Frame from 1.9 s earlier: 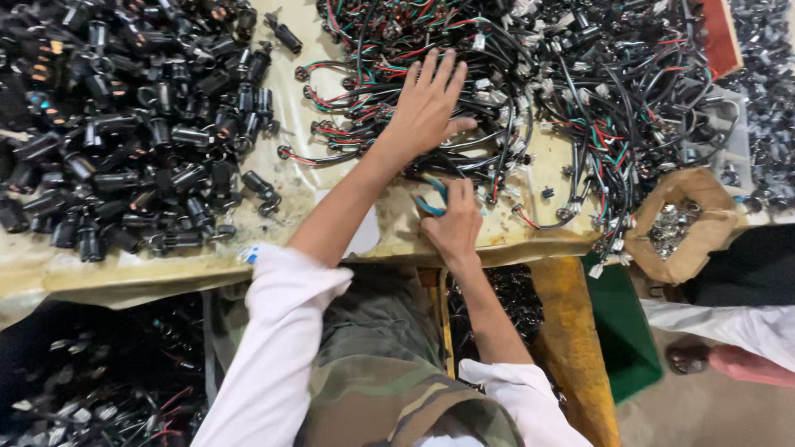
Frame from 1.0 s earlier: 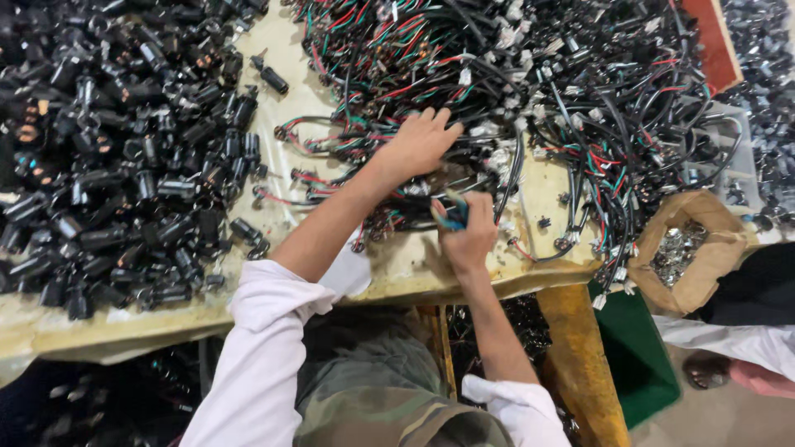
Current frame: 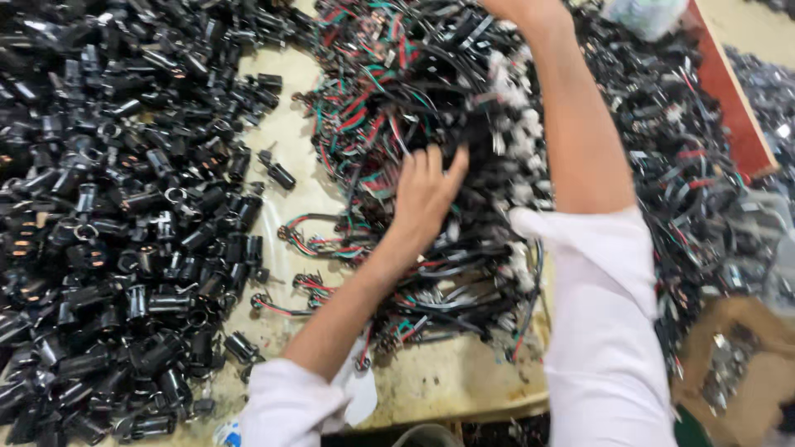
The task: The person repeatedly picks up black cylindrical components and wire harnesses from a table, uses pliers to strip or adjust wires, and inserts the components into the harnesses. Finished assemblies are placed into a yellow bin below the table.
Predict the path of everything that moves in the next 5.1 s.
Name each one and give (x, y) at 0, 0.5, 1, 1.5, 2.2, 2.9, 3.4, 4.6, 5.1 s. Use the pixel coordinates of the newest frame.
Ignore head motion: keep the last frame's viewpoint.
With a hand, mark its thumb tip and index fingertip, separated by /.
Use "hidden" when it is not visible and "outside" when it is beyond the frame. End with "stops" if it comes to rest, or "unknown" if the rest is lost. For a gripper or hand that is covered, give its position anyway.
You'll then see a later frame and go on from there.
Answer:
blue-handled pliers: (488, 119) (430, 31) (422, 202) (461, 373) (436, 301) (435, 338) (422, 338) (333, 421) (336, 403)
bunch of wire harnesses: hidden (465, 51) (435, 197) (448, 270) (476, 167) (460, 200) (436, 182) stops
black cylindrical key switch: (281, 175) (281, 175) (281, 175) (281, 175) (281, 175) (281, 175) (281, 175) (287, 187) (272, 307)
black wire harness with white plug: hidden hidden hidden hidden hidden hidden hidden (365, 303) (347, 325)
left hand: (443, 175)/(458, 146) (434, 216)/(453, 191) (433, 352)/(433, 326) (481, 306)/(451, 228) (506, 186)/(495, 111) (464, 229)/(489, 172) outside (286, 206)/(288, 193) (248, 372)/(265, 321)

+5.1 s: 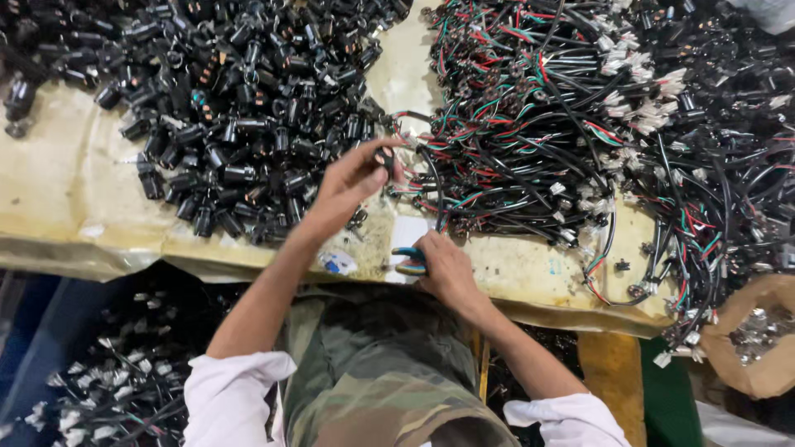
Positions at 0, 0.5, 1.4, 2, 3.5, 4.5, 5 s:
blue-handled pliers: (411, 260) (422, 264) (517, 389) (406, 206) (439, 319) (395, 205) (413, 238)
black cylindrical key switch: (384, 161) (384, 285) (433, 422) (367, 351) hidden hidden hidden
black wire harness with white plug: (437, 199) (440, 252) (449, 393) (413, 369) hidden hidden hidden
black cylindrical key switch: (345, 207) (345, 207) (345, 207) (345, 207) (400, 327) (352, 357) hidden
black wire harness with white plug: hidden hidden hidden (448, 240) (395, 307) (411, 367) (404, 365)
left hand: (385, 173)/(398, 148) (387, 283)/(400, 287) (445, 441)/(436, 422) (368, 369)/(377, 359) (417, 358)/(411, 338) (374, 383)/(379, 359) (355, 232)/(337, 217)
right hand: (408, 268)/(420, 254) (425, 275)/(433, 258) (549, 431)/(497, 415) (417, 225)/(420, 209) (407, 338)/(417, 320) (393, 216)/(405, 203) (421, 248)/(421, 227)

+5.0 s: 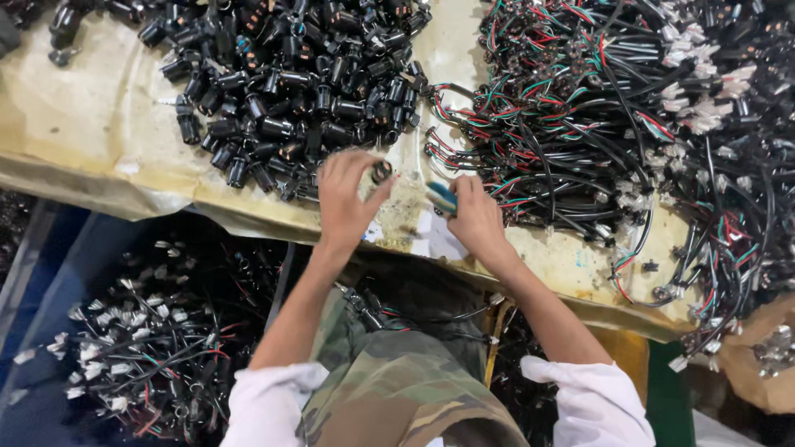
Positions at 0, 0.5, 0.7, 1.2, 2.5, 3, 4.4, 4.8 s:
blue-handled pliers: (443, 199) (439, 200) (437, 198) (664, 231) (484, 179) (433, 218) (539, 285) (475, 269)
black cylindrical key switch: (380, 171) (409, 234) (400, 249) (420, 269) (382, 324) (377, 302) hidden hidden
black wire harness with white plug: hidden hidden hidden (563, 180) (447, 325) (436, 317) hidden hidden
black cylindrical key switch: hidden hidden hidden hidden hidden (363, 103) (435, 272) (428, 281)
black wire harness with white plug: hidden hidden hidden hidden (504, 199) hidden (502, 230) (480, 234)
left hand: (392, 179)/(376, 160) (428, 249)/(401, 222) (432, 255)/(406, 229) (442, 290)/(447, 271) (395, 343)/(400, 330) (394, 133)/(380, 108) (457, 290)/(461, 269) (445, 301)/(441, 277)
right hand: (450, 209)/(454, 188) (443, 213)/(445, 194) (440, 212)/(441, 196) (567, 230)/(578, 228) (455, 190)/(473, 189) (439, 234)/(446, 210) (474, 276)/(490, 267) (443, 281)/(455, 273)

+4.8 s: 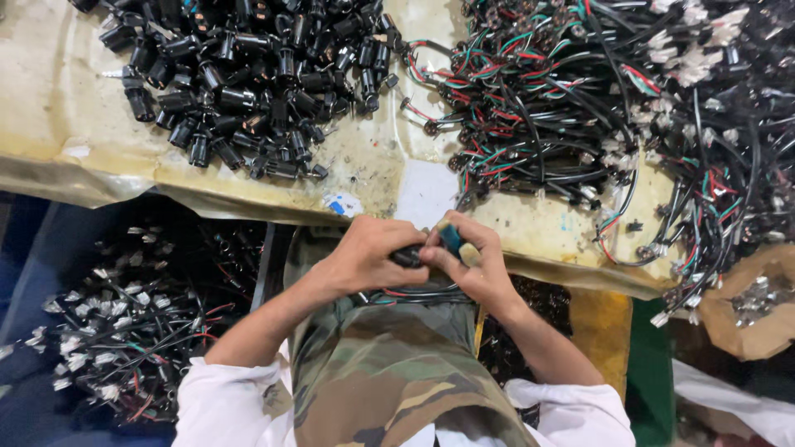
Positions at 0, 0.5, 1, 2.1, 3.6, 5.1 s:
blue-handled pliers: (455, 241) (533, 292) (415, 102) (432, 184) (537, 251) (712, 131)
black cylindrical key switch: (409, 256) (435, 317) (364, 276) (363, 282) hidden hidden
black wire harness with white plug: (460, 205) (494, 247) (428, 288) (424, 291) hidden hidden
black cylindrical key switch: hidden hidden hidden (392, 185) (438, 316) (374, 280)
black wire harness with white plug: hidden hidden hidden hidden (458, 273) (439, 285)
left hand: (426, 276)/(421, 251) (462, 326)/(447, 307) (375, 302)/(385, 275) (393, 200)/(410, 176) (451, 329)/(448, 304) (388, 101)/(395, 68)
right hand: (423, 255)/(435, 246) (528, 297)/(495, 308) (412, 109)/(426, 103) (433, 195)/(439, 178) (590, 260)/(517, 275) (698, 120)/(686, 125)

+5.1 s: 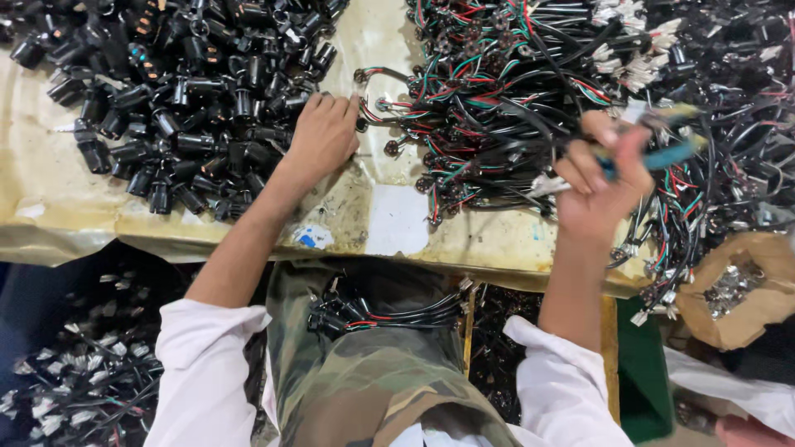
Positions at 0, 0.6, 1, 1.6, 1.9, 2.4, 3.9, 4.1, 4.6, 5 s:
blue-handled pliers: (648, 143) (399, 228) (410, 232) (417, 288) (503, 334) (502, 355) (399, 238) (425, 238) (425, 296) (494, 340)
black cylindrical key switch: (356, 122) (354, 140) (381, 210) (377, 290) (413, 351) (411, 355) (330, 322) hidden hidden hidden
black wire harness with white plug: (540, 127) hidden hidden (396, 226) (442, 278) (449, 284) (384, 325) hidden hidden hidden
black cylindrical key switch: hidden (326, 174) (326, 174) (326, 174) (326, 174) (326, 174) (347, 254) (355, 272) (385, 303) (411, 351)
black wire harness with white plug: hidden (454, 212) (454, 212) (454, 212) (454, 212) (454, 212) hidden hidden (401, 241) (429, 281)
left hand: (350, 132)/(352, 100) (363, 163)/(347, 138) (385, 232)/(385, 206) (400, 312)/(395, 294) (429, 370)/(422, 345) (430, 373)/(431, 343) (384, 255)/(355, 230) (385, 284)/(382, 259) (406, 317)/(403, 301) (434, 364)/(425, 345)
right hand: (635, 133)/(625, 139) (403, 241)/(405, 215) (400, 242)/(408, 217) (386, 291)/(400, 272) (529, 380)/(476, 364) (501, 367)/(469, 366) (405, 242)/(403, 221) (406, 251)/(413, 237) (408, 294)/(411, 282) (495, 360)/(460, 353)

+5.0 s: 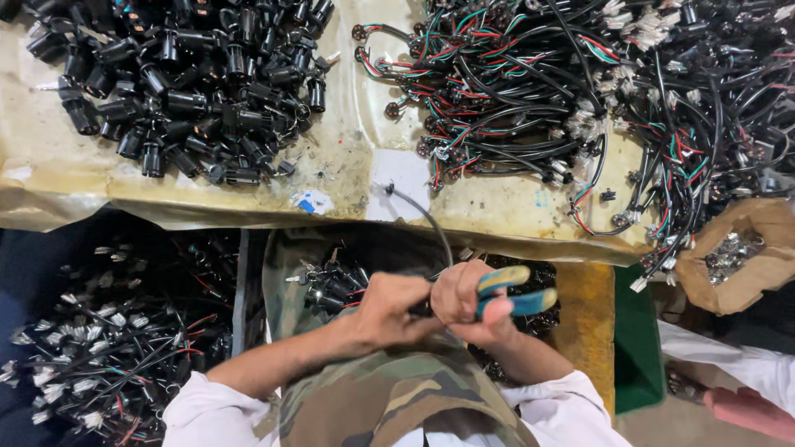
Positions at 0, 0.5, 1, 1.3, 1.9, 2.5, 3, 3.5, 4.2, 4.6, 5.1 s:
blue-handled pliers: (509, 292) (464, 167) (518, 139) (637, 185) (403, 203) (432, 231) (520, 294) (453, 143) (403, 192) (414, 195) (432, 251)
black cylindrical key switch: (421, 308) (346, 278) (342, 283) hidden hidden hidden hidden hidden hidden hidden hidden
black wire harness with white plug: (441, 236) (410, 285) (408, 283) hidden hidden hidden hidden hidden hidden hidden hidden
black cylindrical key switch: hidden hidden (291, 72) (339, 102) (370, 202) (388, 249) (423, 323) (341, 276) (346, 279) hidden hidden
black wire harness with white plug: hidden hidden (520, 114) (547, 105) (440, 121) (399, 186) (434, 242) (409, 281) (409, 287) hidden hidden
black cylindrical key switch: hidden hidden hidden hidden hidden hidden hidden hidden (282, 135) (350, 184) (391, 259)
black wire harness with white plug: hidden hidden hidden hidden hidden hidden hidden hidden (463, 159) (449, 167) (378, 199)
left hand: (444, 321)/(434, 303) (367, 309)/(368, 286) (331, 98)/(315, 91) (348, 120)/(330, 94) (386, 220)/(387, 192) (405, 270)/(403, 249) (443, 337)/(426, 317) (366, 301)/(365, 271) (305, 146)/(283, 124) (348, 182)/(360, 163) (406, 279)/(390, 258)
right hand: (512, 309)/(474, 306) (464, 179)/(468, 150) (500, 137)/(508, 132) (534, 186)/(543, 165) (401, 207)/(402, 184) (395, 246)/(410, 229) (517, 315)/(479, 317) (462, 143)/(457, 121) (419, 211)/(418, 183) (413, 208)/(421, 189) (409, 260)/(408, 246)

